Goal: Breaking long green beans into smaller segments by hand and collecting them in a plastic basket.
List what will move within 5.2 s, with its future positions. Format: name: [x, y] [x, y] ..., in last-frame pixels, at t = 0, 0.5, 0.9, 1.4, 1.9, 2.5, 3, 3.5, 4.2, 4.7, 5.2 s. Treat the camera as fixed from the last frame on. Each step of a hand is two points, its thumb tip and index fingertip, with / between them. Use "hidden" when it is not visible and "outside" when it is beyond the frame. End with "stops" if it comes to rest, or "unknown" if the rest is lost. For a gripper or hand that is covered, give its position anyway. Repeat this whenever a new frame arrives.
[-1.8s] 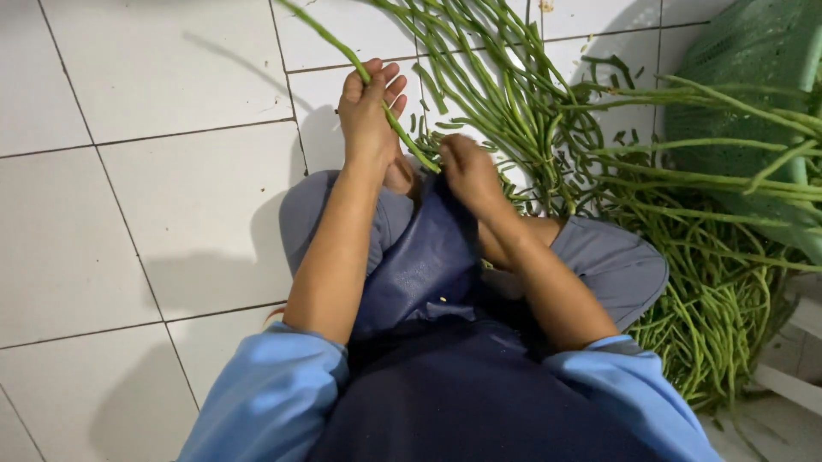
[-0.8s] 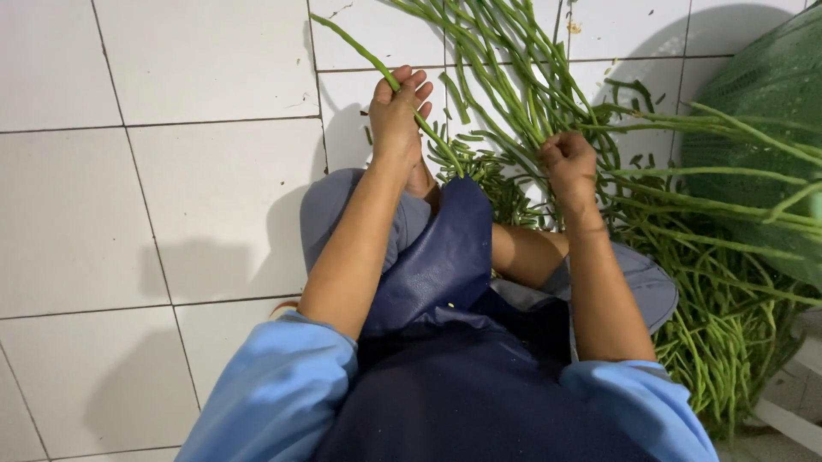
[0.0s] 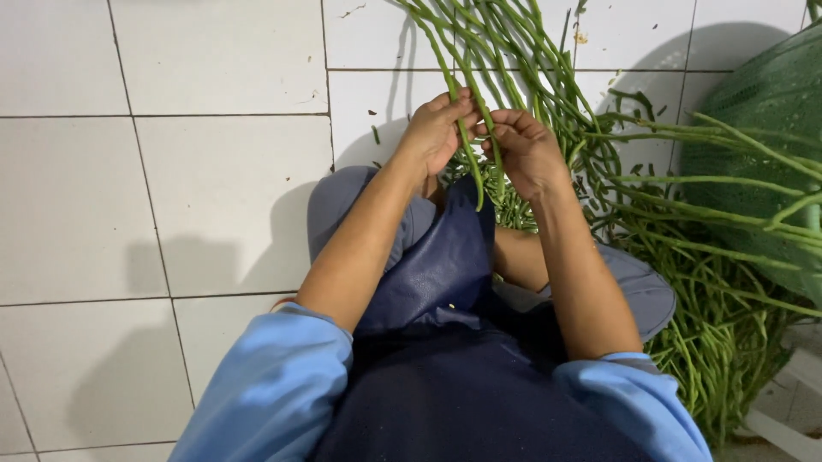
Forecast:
long green bean: [452, 90] [457, 91] [454, 87] [462, 85] [472, 75] [446, 81] [451, 83] [468, 92] [690, 273] [813, 373] hidden
long green bean: [466, 67] [464, 78] [464, 80] [474, 80] [483, 67] [450, 74] [460, 84] [484, 99] [709, 274] outside hidden
left hand: [469, 98]/[467, 91] [469, 100]/[475, 86] [469, 97]/[474, 77] [475, 93]/[488, 67] [486, 108]/[501, 80] [466, 85]/[468, 51] [467, 85]/[474, 55] [473, 87]/[484, 60] [664, 254]/[689, 254] [775, 312]/[799, 312] [800, 85]/[803, 96]
right hand: [497, 128]/[497, 113] [496, 139]/[486, 130] [504, 150]/[487, 149] [504, 153]/[487, 153] [497, 156]/[481, 156] [537, 201]/[536, 188] [571, 215]/[571, 204] [610, 218]/[614, 200] outside outside outside

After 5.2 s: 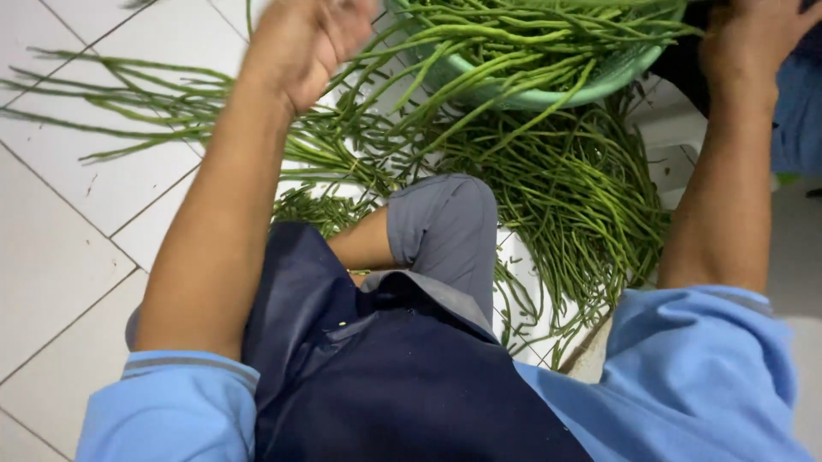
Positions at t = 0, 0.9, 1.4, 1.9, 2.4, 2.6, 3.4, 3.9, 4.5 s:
left hand: outside [79, 150]/[85, 131] [74, 149]/[78, 131] [78, 153]/[85, 138] [82, 154]/[88, 140] [80, 153]/[87, 139] [91, 153]/[95, 136] [100, 147]/[111, 130] [290, 137]/[292, 133]
right hand: [730, 12]/outside [333, 193]/[323, 185] [349, 154]/[343, 144] [319, 143]/[313, 135] [319, 140]/[318, 133] [318, 138]/[313, 127] [310, 135]/[302, 129] [306, 144]/[305, 136] [288, 153]/[283, 141]

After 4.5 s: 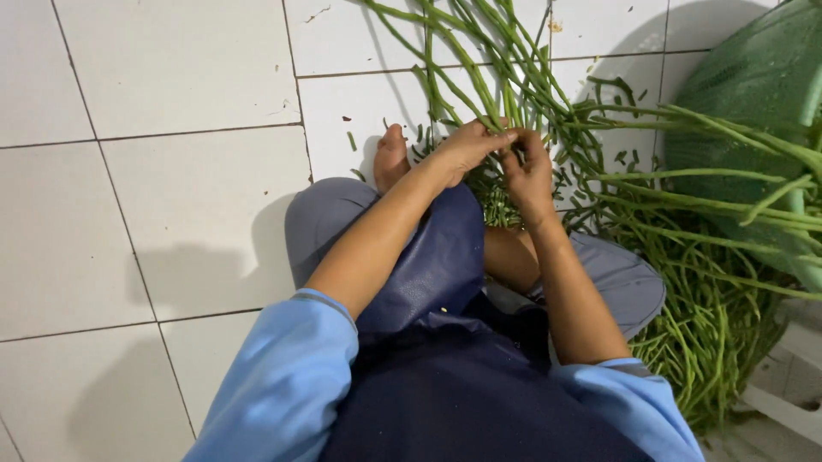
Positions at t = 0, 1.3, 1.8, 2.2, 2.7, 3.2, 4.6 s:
pair of long green beans: [450, 71] [437, 85] [452, 126] [468, 172] [452, 164] [457, 183] [474, 201]
left hand: [517, 135]/[507, 124] [446, 78]/[457, 78] [456, 119]/[466, 117] [489, 182]/[495, 178] [486, 185]/[496, 177] [381, 127]/[418, 114] [461, 196]/[434, 135]
right hand: [504, 148]/[508, 134] [560, 168]/[557, 153] [546, 223]/[537, 205] [542, 226]/[537, 209] [523, 276]/[524, 241] [602, 335]/[588, 308] [680, 339]/[663, 322]

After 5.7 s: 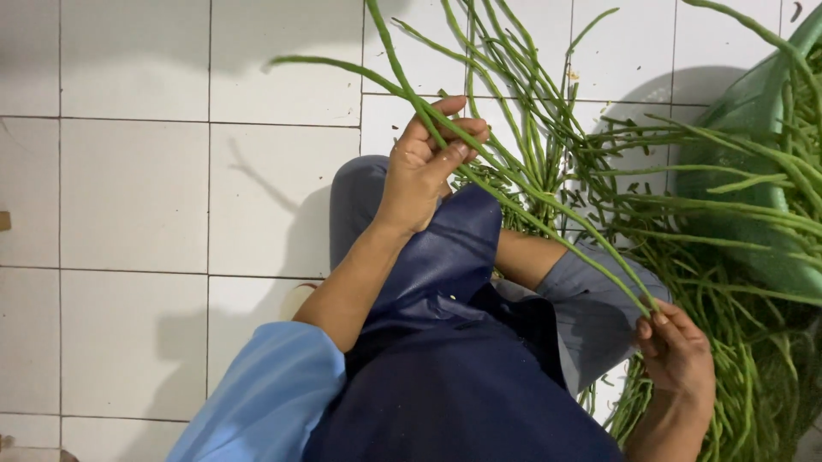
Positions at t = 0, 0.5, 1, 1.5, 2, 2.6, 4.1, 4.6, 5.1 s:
pair of long green beans: [473, 157] [467, 151] [479, 171] [483, 175] [501, 164] [521, 177] [498, 188] [505, 192] [528, 198]
left hand: [467, 148]/[462, 102] [451, 138]/[442, 86] [442, 128]/[430, 87] [437, 120]/[427, 99] [434, 117]/[426, 94] [452, 128]/[453, 108] [484, 167]/[491, 144] [466, 157]/[481, 123] [447, 136]/[457, 104]
right hand: [661, 315]/[652, 303] [674, 319]/[667, 304] [699, 330]/[686, 313] [715, 343]/[694, 320] [714, 345]/[713, 318] [726, 350]/[724, 321] [724, 359]/[716, 341] [729, 358]/[724, 343] [767, 376]/[777, 358]

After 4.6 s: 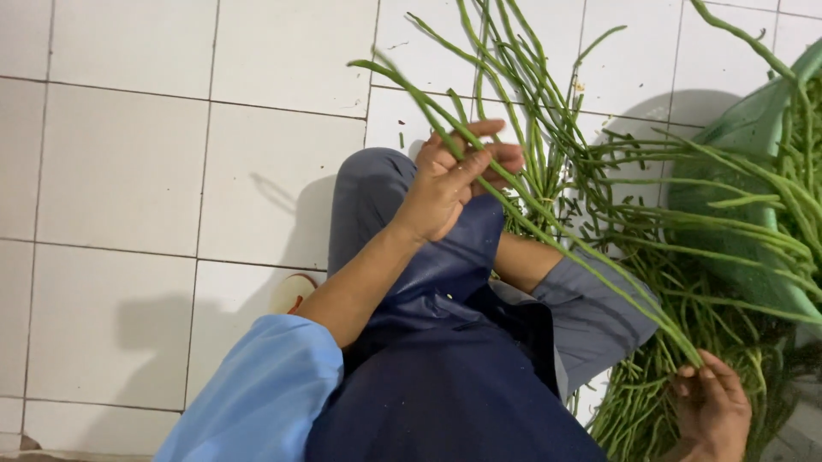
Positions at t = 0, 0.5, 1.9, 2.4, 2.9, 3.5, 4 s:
pair of long green beans: [511, 195] [535, 202] [466, 173] [478, 179] [497, 188] [492, 177] [525, 175]
left hand: [484, 156]/[501, 124] [466, 135]/[479, 104] [446, 159]/[505, 168] [497, 196]/[514, 167] [499, 181]/[522, 168] [526, 192]/[545, 180] [485, 128]/[502, 124]
right hand: [713, 369]/[709, 355] [750, 387]/[760, 371] [551, 303]/[534, 286] [564, 315]/[566, 290] [609, 302]/[609, 286] [549, 269]/[551, 245] [658, 307]/[679, 273]

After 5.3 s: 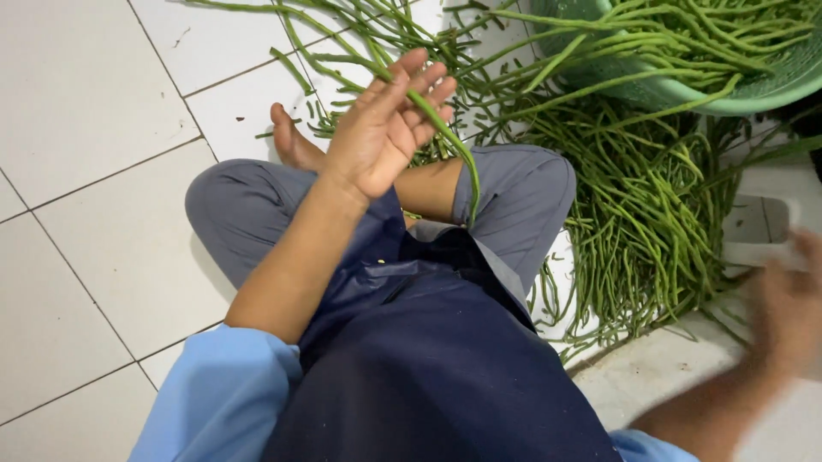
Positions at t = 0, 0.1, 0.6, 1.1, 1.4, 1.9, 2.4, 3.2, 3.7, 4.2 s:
pair of long green beans: [385, 74] [381, 76] [361, 74] [660, 69] hidden hidden hidden hidden hidden hidden
bunch of long green beans: [371, 20] [371, 20] [371, 20] [371, 20] [371, 20] [371, 20] [352, 1] outside [282, 1] [282, 22]
left hand: [398, 77]/[421, 57] [414, 87]/[434, 65] [328, 44]/[345, 28] [500, 37]/[514, 21] [324, 52]/[336, 32] [177, 22]/[192, 1] outside [271, 11]/[286, 5] [302, 12]/[323, 18] [291, 15]/[301, 7]
right hand: [719, 238]/[736, 206] [613, 222]/[623, 187] [619, 162]/[619, 140] outside outside [396, 156]/[383, 139] [434, 55]/[430, 36] [354, 3]/[350, 5] [326, 29]/[310, 41] [364, 111]/[345, 106]

